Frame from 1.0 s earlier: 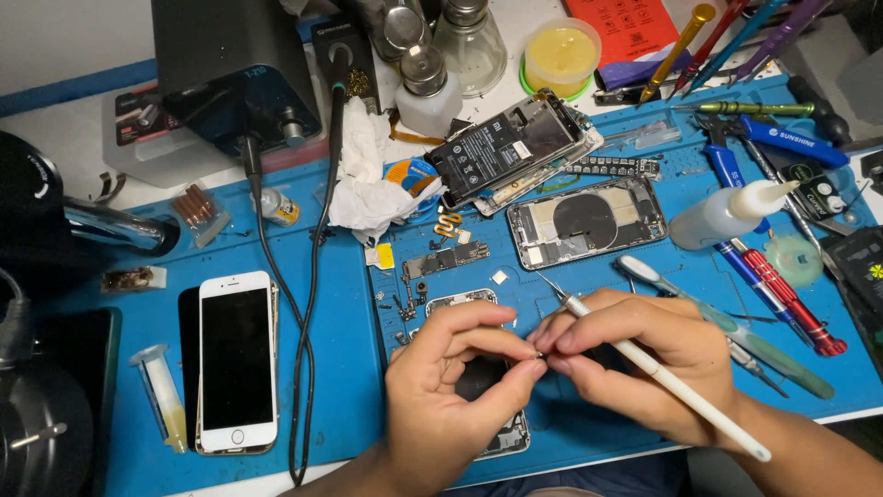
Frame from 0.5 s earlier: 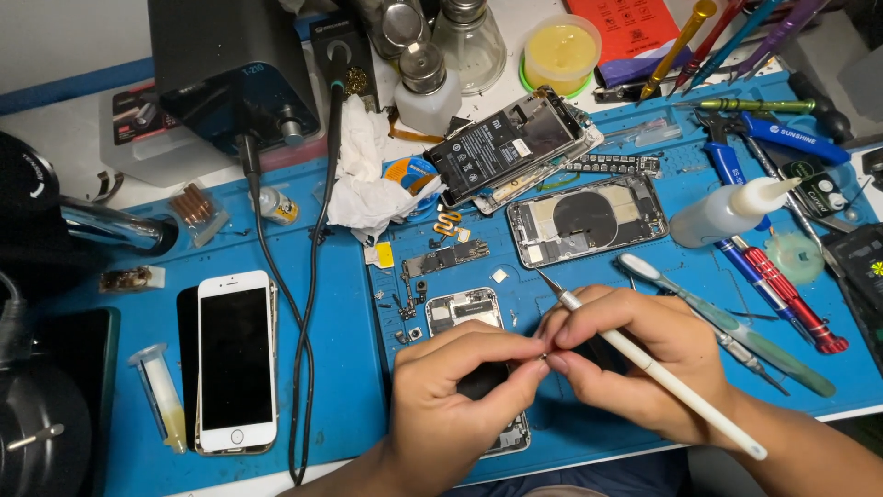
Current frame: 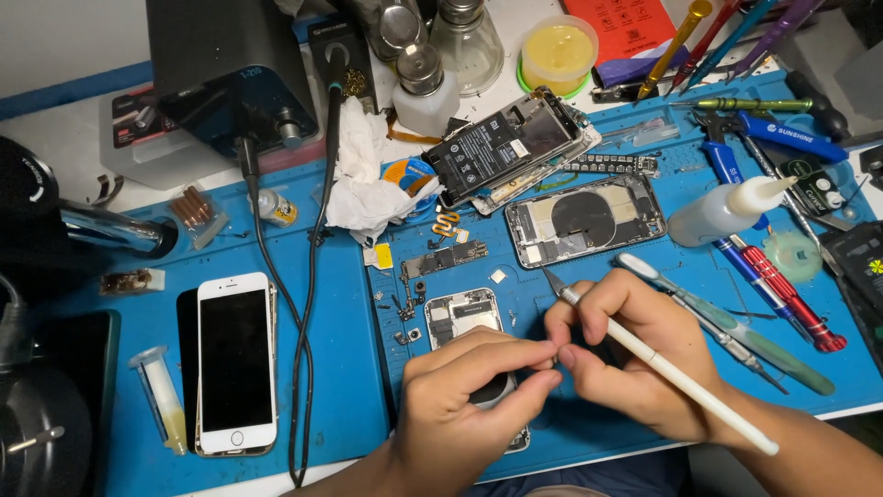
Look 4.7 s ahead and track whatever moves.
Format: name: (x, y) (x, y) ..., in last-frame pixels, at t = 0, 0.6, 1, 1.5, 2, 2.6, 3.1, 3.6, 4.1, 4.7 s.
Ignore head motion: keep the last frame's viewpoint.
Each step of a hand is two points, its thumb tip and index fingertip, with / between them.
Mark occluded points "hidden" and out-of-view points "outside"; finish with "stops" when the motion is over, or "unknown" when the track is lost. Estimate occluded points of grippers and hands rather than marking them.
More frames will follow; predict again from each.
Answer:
white-handled precision knife: (661, 363) (672, 351) (655, 393) (650, 399) (650, 399) (722, 382) (709, 383) (714, 379) (715, 376) (702, 418)
tiny metal phone component: (555, 359) (559, 357) (552, 360) (548, 353) (542, 355) (534, 347) (539, 361) (543, 366) (544, 363) (539, 353)
left hand: (556, 369)/(553, 351) (555, 366)/(552, 356) (549, 366)/(550, 361) (546, 366)/(544, 347) (541, 366)/(540, 352) (533, 362)/(533, 340) (536, 368)/(539, 353) (539, 371)/(544, 357) (539, 366)/(544, 357) (534, 356)/(537, 345)
right hand: (563, 352)/(601, 340) (569, 356)/(617, 331) (560, 368)/(607, 368) (556, 366)/(606, 375) (555, 370)/(604, 375) (628, 376)/(606, 367) (595, 385)/(603, 386) (604, 391)/(611, 389) (605, 387)/(610, 385) (592, 415)/(585, 391)

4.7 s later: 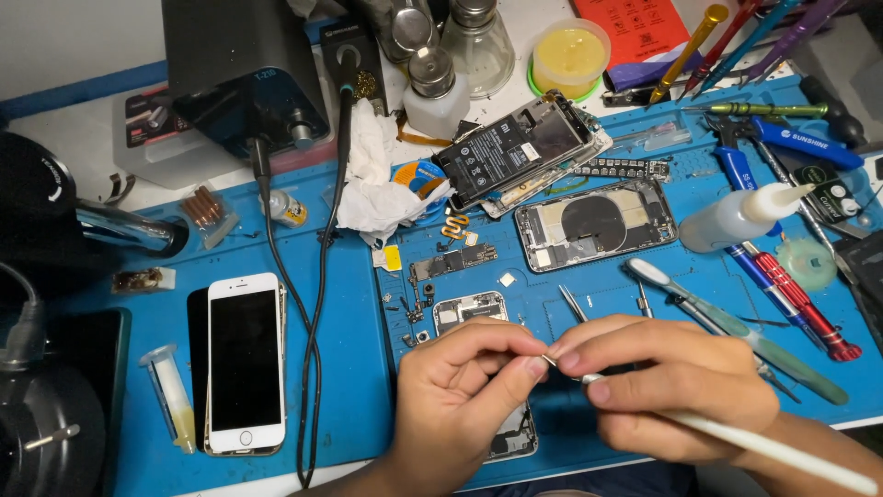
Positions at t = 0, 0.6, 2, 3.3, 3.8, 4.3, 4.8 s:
white-handled precision knife: (712, 428) (702, 444) (708, 441) (687, 443) (730, 405) (728, 385) (725, 374)
tiny metal phone component: (546, 359) (548, 361) (552, 369) (554, 365) (556, 366) (555, 383) (555, 383)
left hand: (541, 362)/(545, 351) (542, 364)/(542, 351) (544, 370)/(543, 365) (550, 364)/(550, 361) (549, 368)/(548, 367) (553, 375)/(552, 376) (548, 377)/(548, 375)
right hand: (600, 422)/(593, 398) (598, 428)/(593, 400) (608, 434)/(608, 409) (586, 405)/(614, 385) (605, 398)/(629, 388) (610, 409)/(631, 393) (612, 405)/(632, 386)

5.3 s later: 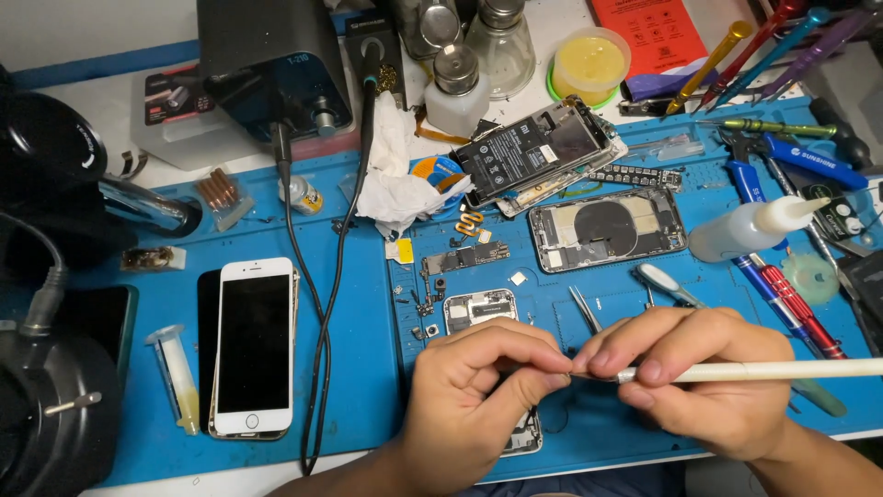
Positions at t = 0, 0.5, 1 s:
white-handled precision knife: (741, 371) (747, 371) (750, 428)
right hand: (627, 396)/(649, 377) (625, 398)/(641, 380) (612, 415)/(637, 409)

